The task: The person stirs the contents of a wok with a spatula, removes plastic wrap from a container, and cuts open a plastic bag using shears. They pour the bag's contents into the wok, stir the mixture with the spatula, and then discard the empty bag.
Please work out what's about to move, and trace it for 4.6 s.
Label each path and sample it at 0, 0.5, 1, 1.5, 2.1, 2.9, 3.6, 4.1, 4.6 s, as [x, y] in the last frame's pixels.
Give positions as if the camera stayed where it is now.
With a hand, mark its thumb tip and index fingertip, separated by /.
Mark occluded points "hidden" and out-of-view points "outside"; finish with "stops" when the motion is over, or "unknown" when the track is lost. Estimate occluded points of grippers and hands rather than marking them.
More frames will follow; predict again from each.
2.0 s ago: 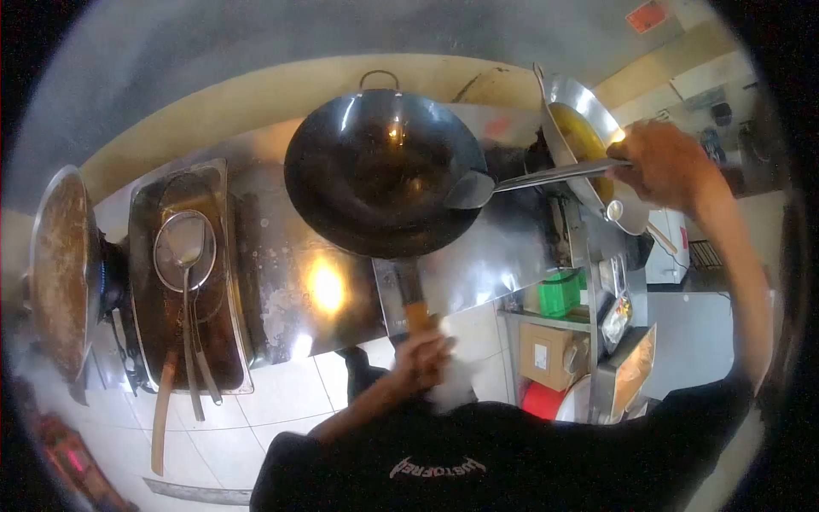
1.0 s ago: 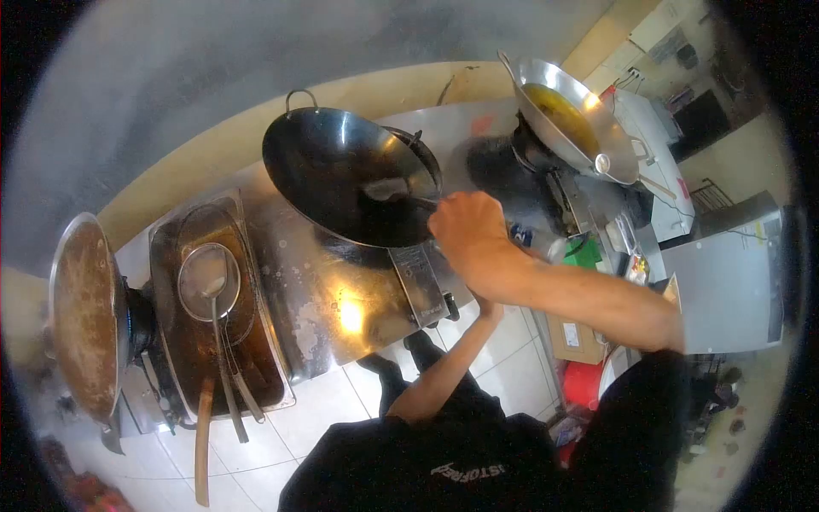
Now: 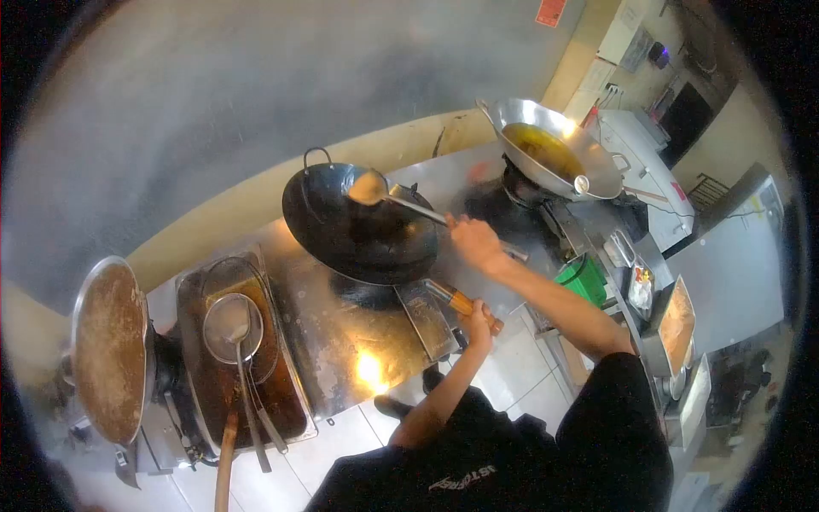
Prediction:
black wok with wooden handle: [360, 223] [361, 222] [365, 225] [365, 225] [367, 227] [364, 220] [374, 217] [384, 218] [385, 219]
long metal spatula: [425, 212] [461, 259] [412, 230] [355, 192] [321, 121] [406, 226] [455, 254] [441, 225] [426, 218]
left hand: [481, 294]/[475, 298] [485, 289]/[481, 295] [488, 281]/[483, 284] [490, 283]/[486, 286] [486, 285]/[481, 284] [484, 291]/[479, 294] [440, 329]/[437, 339] [441, 336]/[439, 339] [465, 325]/[462, 336]
right hand: [457, 230]/[453, 214] [504, 264]/[503, 260] [435, 207]/[449, 207] [341, 177]/[334, 169] [337, 164]/[328, 159] [437, 208]/[436, 205] [488, 255]/[491, 252] [463, 240]/[463, 238] [446, 233]/[447, 233]

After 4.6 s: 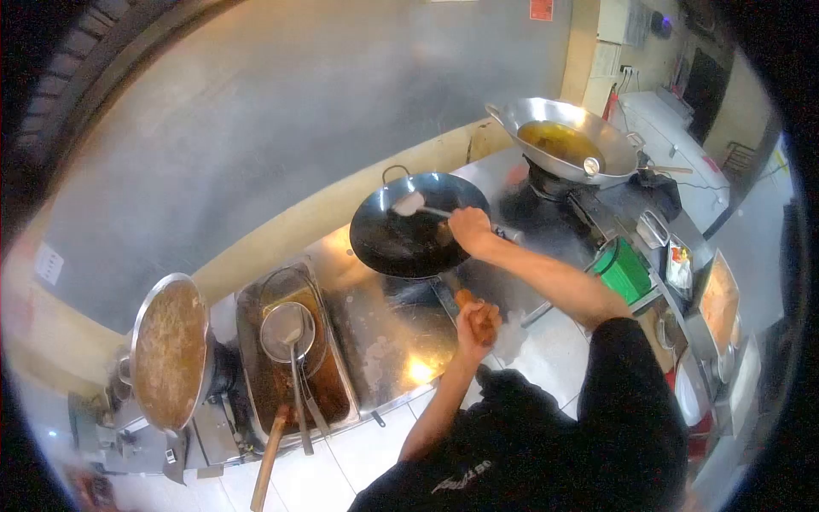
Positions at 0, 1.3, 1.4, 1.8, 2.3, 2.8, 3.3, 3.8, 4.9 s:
long metal spatula: [440, 214] [451, 201] [470, 205] [479, 199] [505, 241] [493, 264] [427, 295] [431, 287] [430, 288]
left hand: [479, 300]/[476, 310] [402, 315]/[410, 325] [409, 314]/[417, 324] [492, 297]/[495, 304] [494, 311]/[502, 316] [450, 483]/[446, 475] [365, 509]/[343, 499] outside outside
right hand: [459, 225]/[461, 225] [481, 190]/[481, 192] [495, 186]/[495, 188] [505, 183]/[502, 183] [535, 254]/[537, 267] [512, 284]/[515, 297] [420, 331]/[432, 342] [419, 303]/[407, 305] outside

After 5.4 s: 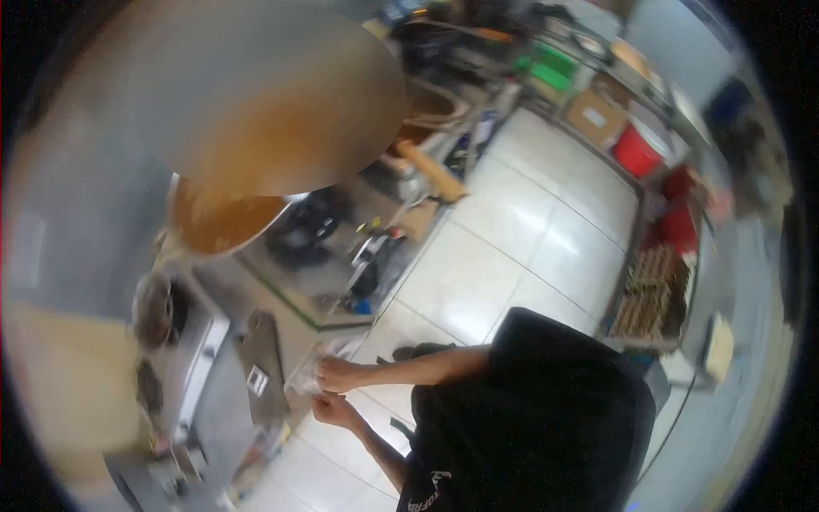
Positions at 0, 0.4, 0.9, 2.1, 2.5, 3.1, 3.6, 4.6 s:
left hand: [325, 384]/[332, 394] [461, 300]/[461, 307] [554, 217]/[548, 214] [366, 254]/[374, 246] [557, 172]/[554, 176] [606, 68]/[606, 65] [575, 32]/[573, 30] [563, 17]/[560, 19]
right hand: [320, 387]/[321, 377] [473, 294]/[467, 280] [567, 186]/[540, 187] [604, 305]/[590, 313] [604, 176]/[613, 179] [602, 82]/[600, 89] [578, 21]/[580, 22] [575, 21]/[575, 23]

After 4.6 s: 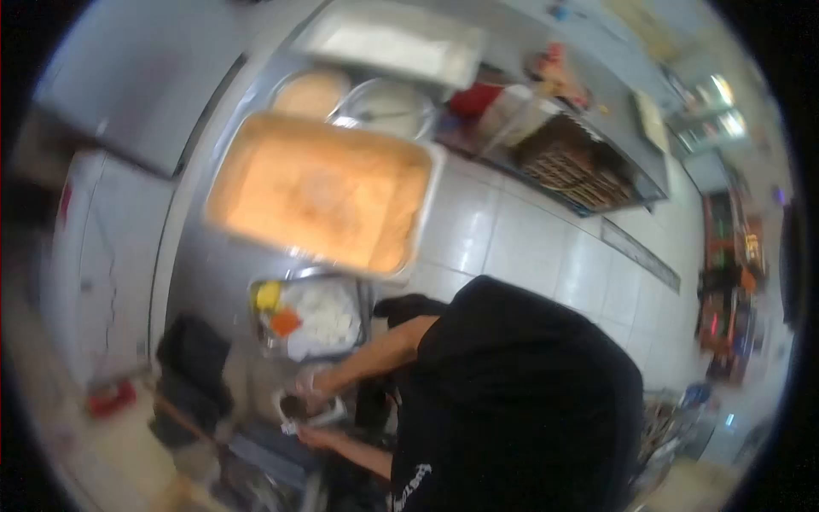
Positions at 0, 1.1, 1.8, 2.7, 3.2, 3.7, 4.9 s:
small steel container with plastic wrap: [307, 408] [323, 416] [408, 489] [577, 458] [599, 444] [604, 436] [553, 479]
left hand: [298, 421]/[294, 415] [310, 448]/[312, 450] [390, 493]/[377, 505] [566, 466]/[554, 479] [588, 453]/[575, 467] [596, 447]/[577, 458] [539, 498]/[529, 489]
right hand: [308, 398]/[302, 390] [318, 399]/[299, 398] [366, 465]/[362, 465] [558, 475]/[549, 479] [568, 464]/[563, 467] [579, 458]/[570, 462] outside

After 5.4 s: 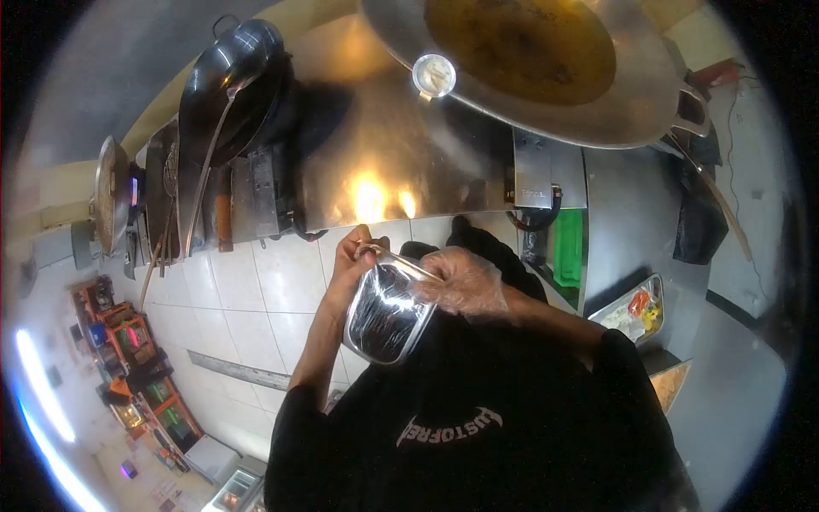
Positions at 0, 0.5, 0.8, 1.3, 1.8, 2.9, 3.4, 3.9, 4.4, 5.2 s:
small steel container with plastic wrap: [390, 308] [391, 298] [379, 299] [394, 222] [382, 221] [391, 231] [387, 220] [301, 240] [290, 241] [264, 404]
small dark-handled ladle: hidden hidden hidden hidden hidden hidden [441, 213] [410, 233] [373, 224] [530, 349]
left hand: [376, 254]/[367, 249] [377, 216]/[368, 243] [375, 232]/[353, 240] [337, 170]/[356, 189] [379, 188]/[377, 180] [391, 188]/[393, 179] [373, 207]/[355, 203] [282, 284]/[289, 235] [243, 252]/[260, 227] [225, 399]/[244, 366]
right hand: [416, 289]/[428, 291] [418, 280]/[429, 282] [403, 283]/[414, 283] [416, 178]/[410, 187] [399, 179]/[407, 179] [372, 193]/[373, 182] [413, 207]/[412, 198] [337, 249]/[344, 244] [328, 230]/[305, 216] [385, 470]/[372, 468]

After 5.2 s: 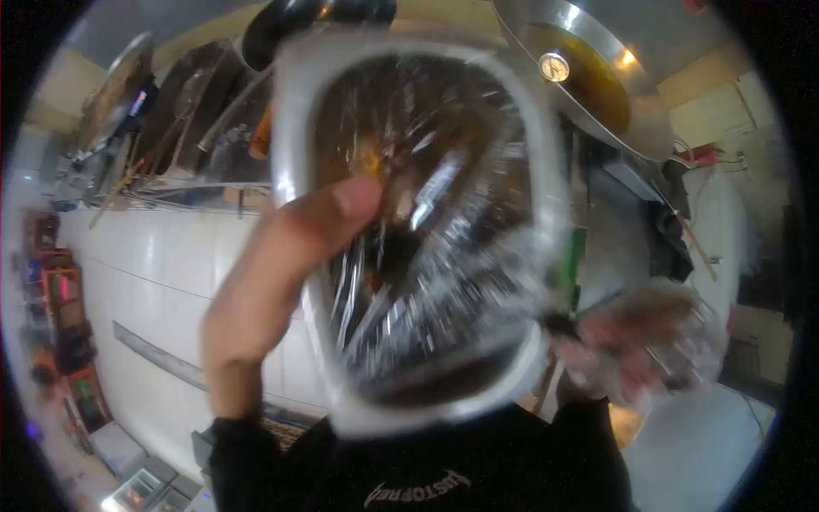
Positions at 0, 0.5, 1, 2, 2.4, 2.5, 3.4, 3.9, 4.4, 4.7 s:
small steel container with plastic wrap: [420, 230] [390, 322] [305, 228] [271, 208] [270, 161] [278, 158] [233, 47] [226, 26] [181, 64] [184, 65]
small dark-handled ladle: [558, 325] [523, 479] hidden hidden [326, 219] [330, 207] [310, 38] outside [332, 18] [324, 23]
left hand: [395, 169]/[375, 185] [243, 317]/[262, 262] [240, 198]/[280, 179] [234, 197]/[240, 157] [235, 149]/[244, 124] [240, 148]/[254, 131] [210, 37]/[191, 41] [206, 24]/[193, 36] [152, 72]/[167, 67] [152, 74]/[169, 66]
right hand: [608, 307]/[612, 287] [550, 435]/[556, 427] [418, 354]/[408, 339] [311, 309]/[291, 303] [328, 223]/[321, 206] [325, 208]/[327, 198] [363, 6]/[360, 21] outside [354, 16]/[342, 17] [350, 19]/[347, 21]

